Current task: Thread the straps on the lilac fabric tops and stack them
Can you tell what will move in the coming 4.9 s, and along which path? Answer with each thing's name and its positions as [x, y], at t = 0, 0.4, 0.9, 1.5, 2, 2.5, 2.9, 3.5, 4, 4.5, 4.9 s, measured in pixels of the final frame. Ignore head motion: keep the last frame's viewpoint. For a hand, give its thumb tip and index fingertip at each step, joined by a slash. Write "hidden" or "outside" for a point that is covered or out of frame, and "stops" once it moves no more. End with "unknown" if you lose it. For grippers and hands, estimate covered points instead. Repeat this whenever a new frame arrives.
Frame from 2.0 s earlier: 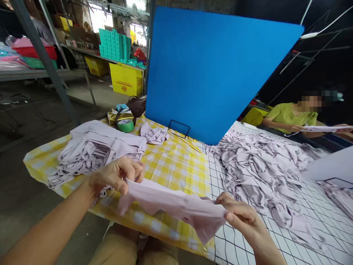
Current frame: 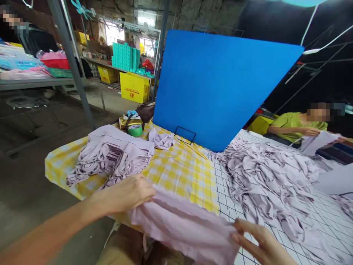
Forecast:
lilac fabric top with straps: [185, 225] [181, 197] [183, 188] [183, 188] [183, 188] [183, 188] [183, 188] [180, 189] [183, 191] [183, 193] [181, 189]
left hand: [152, 196]/[147, 202] [165, 172]/[166, 172] [167, 182]/[172, 169] [164, 195]/[174, 183] [163, 186]/[167, 176] [165, 180]/[169, 169] [173, 190]/[177, 177] [200, 228]/[203, 209] unknown
right hand: [230, 232]/[233, 242] [204, 187]/[208, 194] [198, 194]/[197, 183] [213, 212]/[205, 204] [200, 213]/[199, 199] [199, 191]/[200, 182] [209, 242]/[203, 248] outside outside outside [207, 249]/outside

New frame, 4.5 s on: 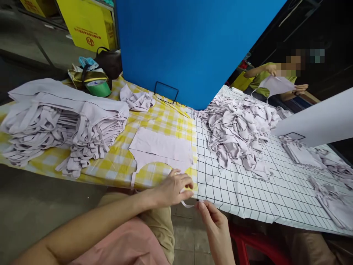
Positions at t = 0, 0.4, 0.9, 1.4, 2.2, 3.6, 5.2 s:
lilac fabric top with straps: [162, 152] [161, 149] [161, 148] [161, 145] [157, 143] [157, 142] [159, 147]
left hand: [192, 192]/[191, 190] [186, 186]/[184, 190] [178, 180]/[176, 183] [173, 161]/[175, 162] [173, 156]/[175, 156] [174, 154]/[174, 156] [145, 163]/[150, 149]
right hand: [198, 203]/[196, 212] [186, 191]/[187, 204] [180, 185]/[179, 179] [185, 166]/[181, 169] [183, 157]/[180, 161] [181, 156]/[180, 159] [129, 205]/[126, 219]

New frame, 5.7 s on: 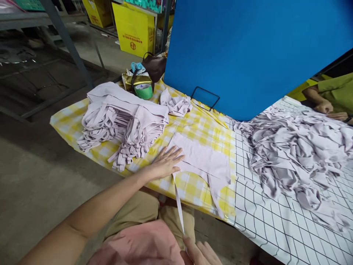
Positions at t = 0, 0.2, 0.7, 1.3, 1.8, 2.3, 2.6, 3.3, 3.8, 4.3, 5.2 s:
lilac fabric top with straps: [199, 158] [198, 158] [196, 156] [200, 151] [195, 155] [199, 157] [199, 154] [202, 154] [202, 153] [203, 153] [203, 159]
left hand: [179, 168]/[185, 157] [180, 167]/[187, 159] [191, 174]/[186, 181] [189, 176]/[188, 182] [189, 169]/[193, 170] [189, 163]/[195, 165] [187, 164]/[192, 160] [186, 158]/[185, 160] [187, 157]/[185, 158] [187, 157]/[185, 159] [177, 158]/[185, 159]

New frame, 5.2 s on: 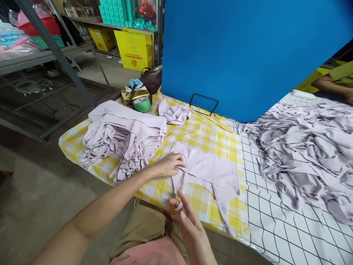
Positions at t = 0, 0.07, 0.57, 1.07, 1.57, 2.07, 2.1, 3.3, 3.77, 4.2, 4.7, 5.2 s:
lilac fabric top with straps: [204, 169] [205, 169] [202, 169] [202, 169] [199, 169] [207, 170] [209, 168] [134, 121] [128, 119] stops
lilac fabric top with straps: hidden hidden hidden hidden hidden hidden hidden hidden hidden [290, 181] [297, 183] [287, 169]
left hand: [177, 170]/[186, 170] [177, 169]/[185, 169] [194, 174]/[197, 159] [175, 165]/[180, 152] [178, 150]/[173, 151] [181, 149]/[180, 149] [179, 148]/[178, 148] [104, 101]/[106, 102] unknown
right hand: [182, 211]/[178, 194] [180, 222]/[178, 201] [209, 172]/[211, 161] [242, 187]/[239, 178] [230, 167]/[235, 174] [243, 169]/[241, 173] [246, 169]/[241, 171] [162, 118]/[164, 121] [201, 141]/[202, 134] [307, 176]/[300, 170] [308, 172]/[301, 169] [264, 158]/[254, 162]

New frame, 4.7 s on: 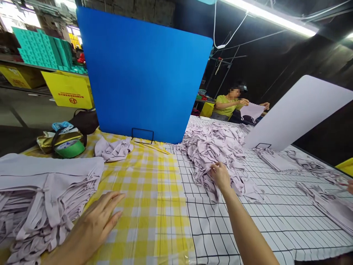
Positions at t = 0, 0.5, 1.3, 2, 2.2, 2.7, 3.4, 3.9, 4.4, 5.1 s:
lilac fabric top with straps: [211, 179] [185, 175] [144, 207] [146, 211] [142, 215] [148, 214] [147, 226] [139, 243] [158, 264] [143, 224]
left hand: [117, 212]/[126, 196] [140, 221]/[143, 204] [119, 239]/[125, 224] [120, 221]/[119, 232] [128, 205]/[125, 211] [126, 216]/[123, 207] [140, 209]/[145, 210] [145, 207]/[146, 218] [155, 261]/[142, 260] [100, 243]/[88, 255]
right hand: [212, 168]/[209, 167] [170, 173]/[168, 177] [177, 190]/[171, 182] [192, 176]/[195, 171] [152, 213]/[152, 206] [170, 194]/[171, 189] [153, 214]/[148, 216] [141, 233]/[145, 235] [136, 238]/[141, 250] [165, 222]/[169, 232]

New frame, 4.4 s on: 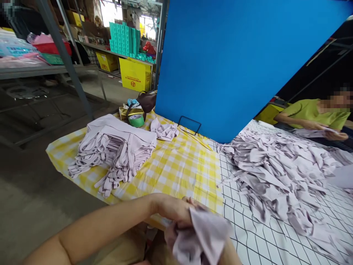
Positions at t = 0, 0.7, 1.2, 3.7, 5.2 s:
lilac fabric top with straps: [200, 236] [183, 199] [184, 213] [185, 208] [184, 198]
left hand: [203, 231]/[192, 223] [152, 194]/[148, 197] [164, 212]/[162, 221] [155, 162]/[147, 166] [164, 164]/[159, 167]
right hand: [185, 206]/[183, 217] [203, 208]/[206, 218] [186, 184]/[189, 198] [231, 211]/[240, 219] [214, 193]/[221, 197]

